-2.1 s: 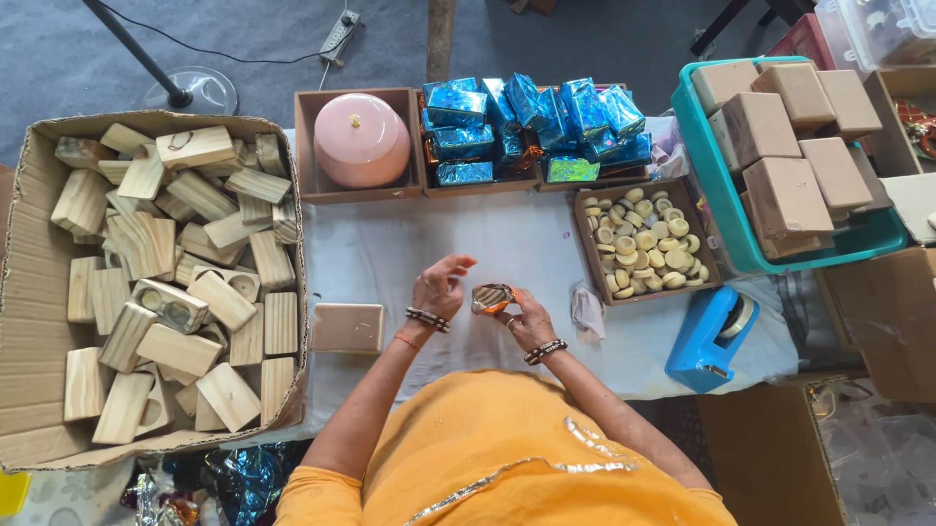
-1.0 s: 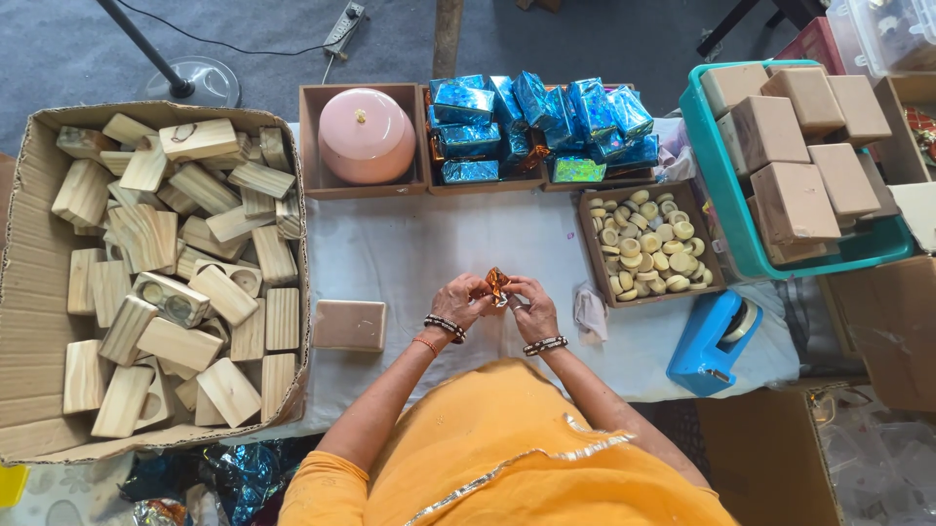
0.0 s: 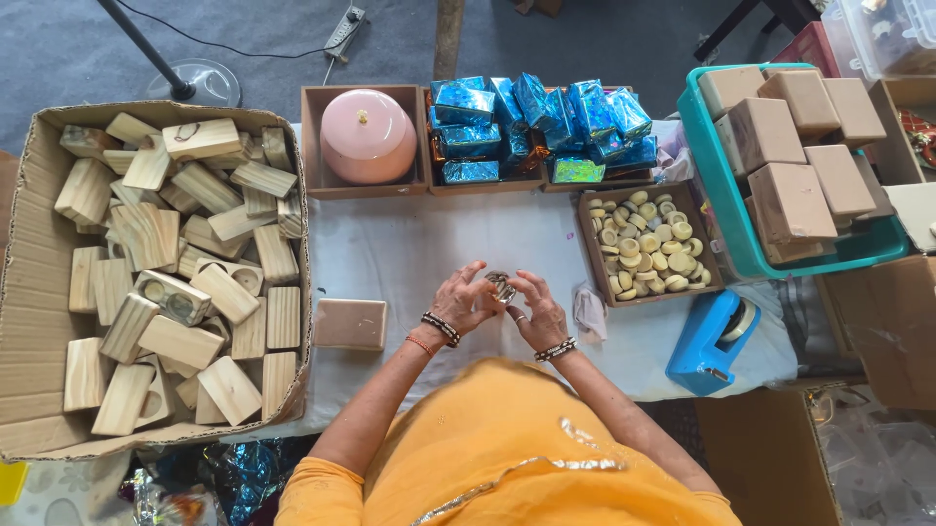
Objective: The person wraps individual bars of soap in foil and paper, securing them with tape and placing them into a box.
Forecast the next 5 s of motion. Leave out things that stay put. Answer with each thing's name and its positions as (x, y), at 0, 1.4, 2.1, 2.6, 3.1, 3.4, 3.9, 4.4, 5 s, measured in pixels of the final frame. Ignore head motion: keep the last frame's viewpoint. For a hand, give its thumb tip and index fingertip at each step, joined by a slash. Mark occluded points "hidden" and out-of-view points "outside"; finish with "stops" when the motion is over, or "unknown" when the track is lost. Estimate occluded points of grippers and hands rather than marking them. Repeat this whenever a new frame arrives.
right hand: (509, 309)/(511, 280) (528, 285)/(524, 280) (516, 302)/(513, 297) (523, 305)/(526, 281) (514, 304)/(513, 295) (510, 301)/(510, 293) (507, 300)/(515, 282) (505, 301)/(506, 295) (507, 303)/(510, 298)

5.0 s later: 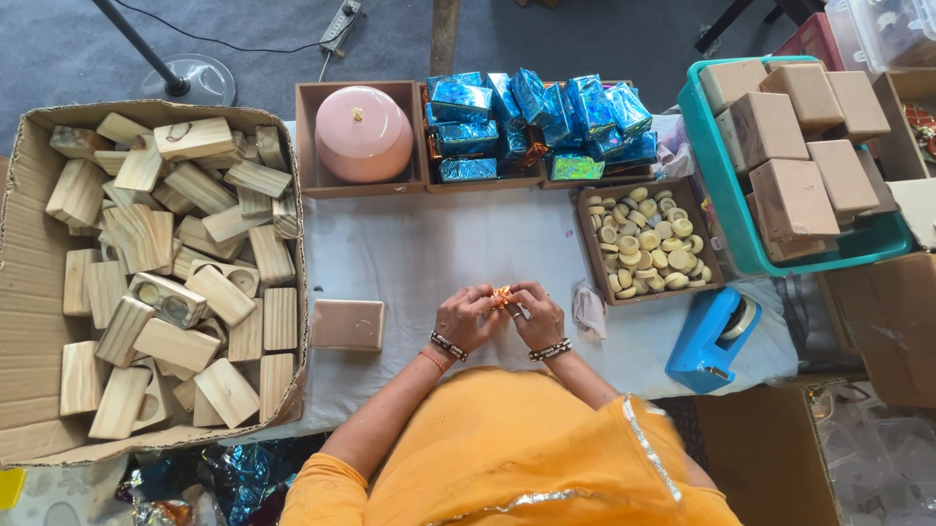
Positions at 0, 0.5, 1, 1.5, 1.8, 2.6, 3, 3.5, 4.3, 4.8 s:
left hand: (494, 308)/(496, 302) (491, 296)/(493, 289) (493, 297)/(495, 287) (482, 294)/(494, 283) (486, 291)/(491, 281) (488, 286)/(490, 276) (488, 288)/(489, 280) (485, 287)/(486, 279) (488, 290)/(493, 280) (489, 294)/(496, 283)
right hand: (507, 302)/(510, 298) (511, 299)/(503, 287) (516, 304)/(502, 289) (579, 308)/(579, 304) (722, 335)/(730, 332) (728, 350)/(724, 356) (716, 366)/(713, 369) (716, 369)/(716, 376) (660, 379)/(661, 377) (501, 286)/(505, 284)

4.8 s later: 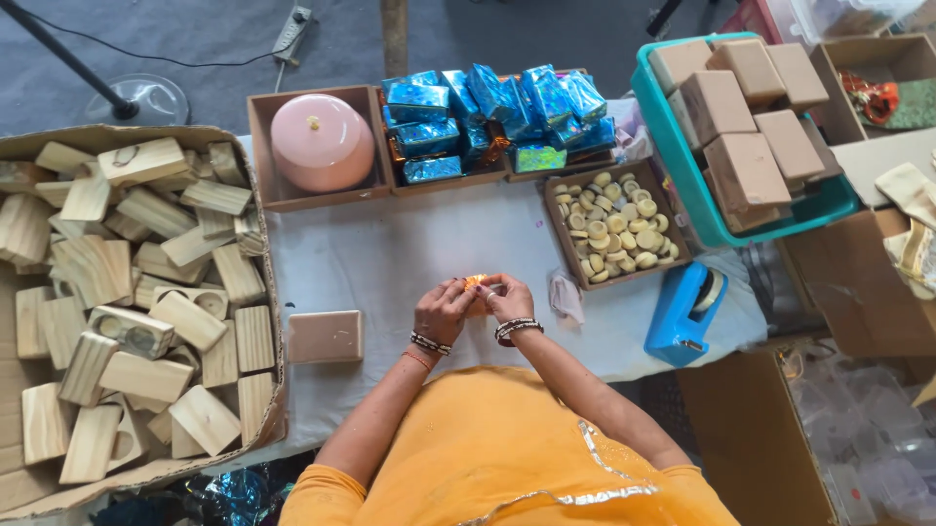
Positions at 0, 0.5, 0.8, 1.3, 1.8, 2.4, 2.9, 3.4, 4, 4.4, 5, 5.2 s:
wooden block wrapped in orange foil: (475, 291) (480, 288) (477, 288) (467, 289) (458, 295) (462, 299) (461, 304) (465, 337) (462, 340) (470, 343) (604, 107) (596, 105)
left hand: (467, 297)/(472, 285) (470, 296)/(471, 281) (468, 298)/(474, 287) (454, 293)/(460, 278) (427, 296)/(424, 290) (426, 292)/(420, 277) (426, 303)/(422, 274) (439, 338)/(435, 328) (430, 339)/(430, 330) stops
right hand: (479, 286)/(483, 285) (482, 290)/(493, 286) (480, 288)/(494, 284) (487, 304)/(496, 293) (486, 303)/(485, 296) (497, 312)/(496, 294) (493, 318)/(496, 297) (489, 346)/(487, 341) (489, 346)/(488, 341) (494, 339)/(497, 344) (615, 121)/(610, 133) (605, 114)/(600, 135)

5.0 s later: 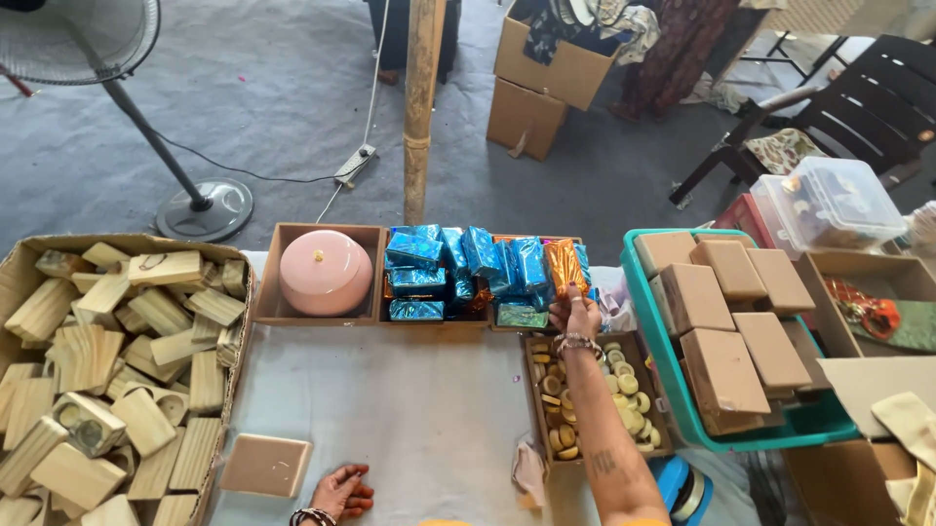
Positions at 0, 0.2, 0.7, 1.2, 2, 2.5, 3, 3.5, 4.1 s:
wooden block wrapped in orange foil: (565, 267) (560, 263) (556, 260) (556, 260) (556, 260) (549, 257) (572, 249) (556, 255) (537, 263)
small pale pink cloth: (528, 472) (528, 472) (523, 478) (518, 484) (497, 452) stops
left hand: (360, 471)/(368, 466) (359, 469)/(367, 464) (353, 468)/(362, 464) (356, 469)/(364, 465) outside/(320, 521) outside/(316, 520) outside stops
right hand: (571, 283)/(567, 293) (564, 275)/(561, 292) (471, 446)/(482, 428) (529, 482)/(513, 461) (487, 356)/(477, 340) (547, 291)/(541, 271) (573, 260)/(592, 256) (572, 267)/(569, 273) (484, 378)/(490, 373)

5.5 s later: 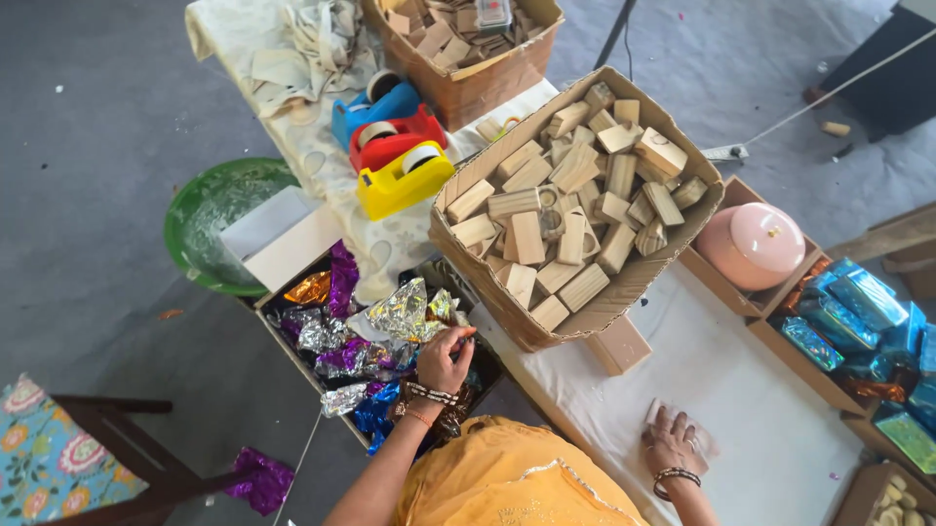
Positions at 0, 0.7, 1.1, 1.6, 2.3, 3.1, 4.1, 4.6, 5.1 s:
small pale pink cloth: (676, 431) (648, 436) (627, 432) (630, 440) (681, 437) (674, 438) (676, 436) (676, 431) (682, 435)
pink lid with gold knob: (765, 238) (765, 238) (765, 238) (765, 238) (765, 238) (765, 238) (765, 238) (733, 238) (722, 156)
left hand: (472, 340)/(473, 332) (534, 321)/(529, 320) (512, 308)/(508, 308) (497, 307)/(491, 306) (561, 250)/(559, 236) (626, 139)/(617, 107) (587, 227)/(595, 222) (733, 238)/(735, 224) (714, 168)/(715, 164)
right hand: (646, 431)/(663, 404) (620, 444)/(641, 414) (615, 460)/(626, 427) (616, 467)/(624, 436) (681, 457)/(687, 452) (662, 473)/(671, 439) (656, 466)/(672, 436) (658, 473)/(673, 435) (663, 479)/(676, 439)

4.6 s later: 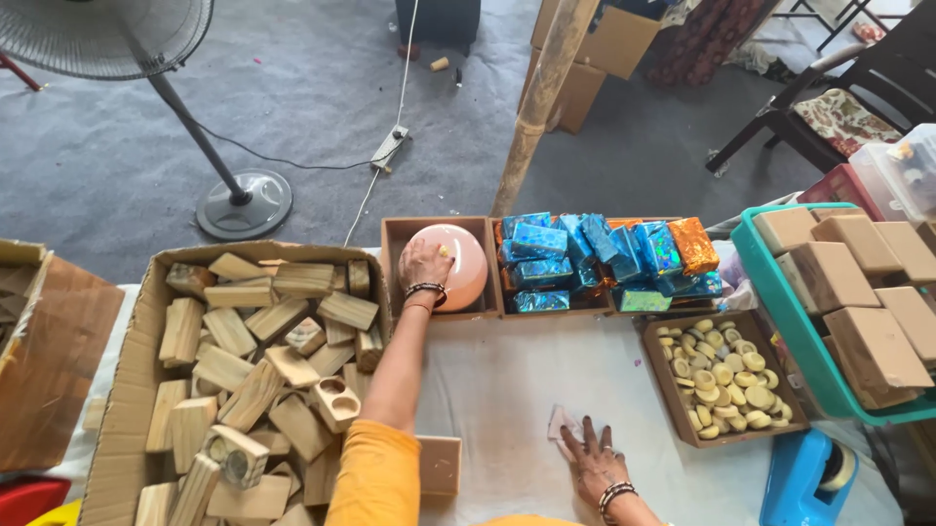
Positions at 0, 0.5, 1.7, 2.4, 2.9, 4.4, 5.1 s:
small pale pink cloth: (562, 427) (568, 427) (568, 422) (568, 425) (571, 430) (580, 445) (580, 445)
round pink jar: (448, 282) (448, 282) (448, 282) (448, 282) (448, 282) (444, 281) (497, 347)
pink lid with gold knob: (446, 259) (373, 206) (436, 259) (440, 261) (444, 263) (442, 263) (494, 326)
left hand: (447, 255)/(438, 242) (380, 216)/(378, 210) (440, 251)/(432, 248) (444, 250)/(434, 243) (448, 255)/(435, 251) (428, 262)/(400, 260) (471, 343)/(438, 312)
right hand: (583, 471)/(563, 428) (590, 474)/(567, 429) (585, 467)/(563, 421) (583, 470)/(562, 425) (590, 474)/(569, 430) (467, 274)/(480, 268) (539, 350)/(549, 323)

